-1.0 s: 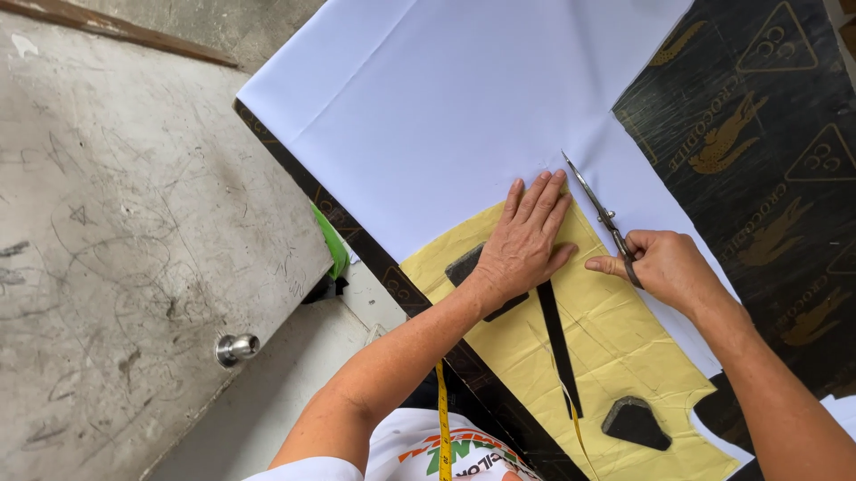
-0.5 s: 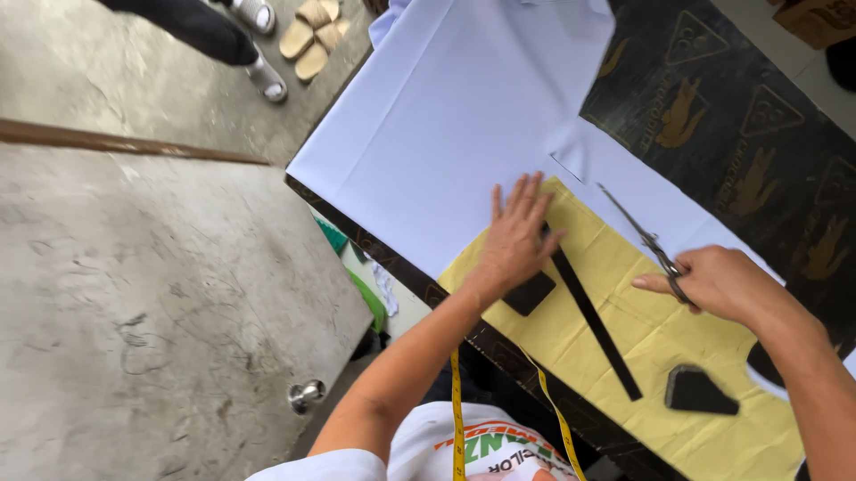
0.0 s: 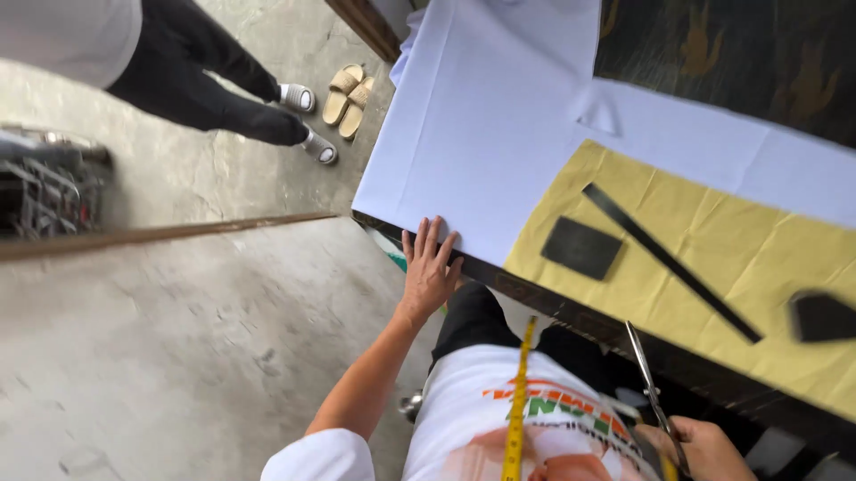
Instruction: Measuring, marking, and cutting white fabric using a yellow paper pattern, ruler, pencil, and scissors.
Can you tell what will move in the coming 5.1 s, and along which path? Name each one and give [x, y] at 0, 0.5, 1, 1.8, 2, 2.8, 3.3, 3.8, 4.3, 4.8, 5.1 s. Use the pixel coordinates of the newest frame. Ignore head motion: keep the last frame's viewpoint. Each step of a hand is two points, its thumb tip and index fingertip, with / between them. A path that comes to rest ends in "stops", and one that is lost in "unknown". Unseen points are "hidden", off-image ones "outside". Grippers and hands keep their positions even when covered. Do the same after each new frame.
metal tailor's scissors: [653, 393] [482, 328] [470, 298] [480, 279] [487, 262] [500, 235] [515, 213] [529, 191] [540, 180] [562, 147] [562, 143]
white fabric piece: [488, 127] [488, 127] [463, 144] [468, 135] [468, 133] [475, 120] [475, 114] [474, 107] [477, 103] [477, 93] [475, 88]
left hand: [461, 263]/[457, 239] [451, 274]/[454, 280] [470, 260]/[469, 269] [472, 262]/[469, 272] [471, 266]/[465, 276] stops
right hand: [635, 431]/[662, 458] [462, 349]/[473, 376] [439, 308]/[443, 334] [453, 287]/[451, 317] [460, 269]/[457, 300] [471, 235]/[468, 268] [484, 215]/[480, 247] [500, 192]/[497, 226] [510, 183]/[509, 216] [529, 154]/[534, 192] [530, 149]/[539, 187]

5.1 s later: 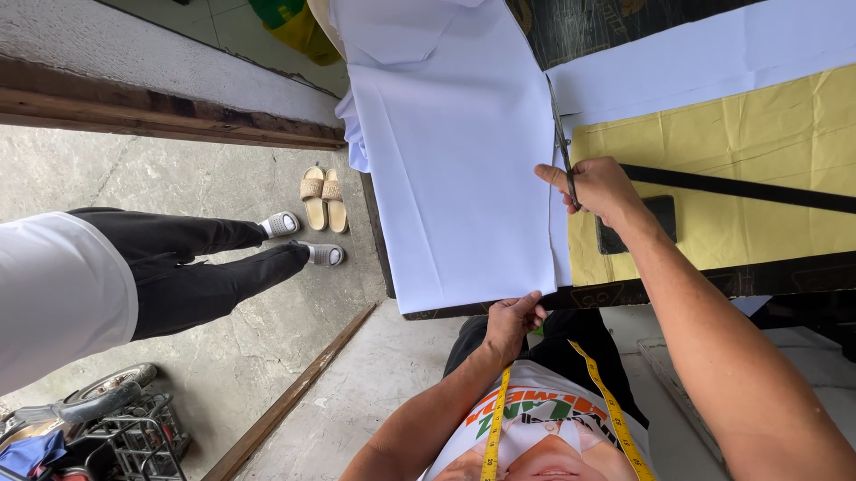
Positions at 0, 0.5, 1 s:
metal tailor's scissors: [563, 143] [574, 153] [552, 247]
white fabric piece: [457, 158] [452, 153] [433, 77]
left hand: [540, 289]/[545, 309] [529, 294]/[532, 310] [476, 121]/[464, 140]
right hand: [535, 168]/[566, 194] [551, 177]/[572, 209] [529, 280]/[547, 309]

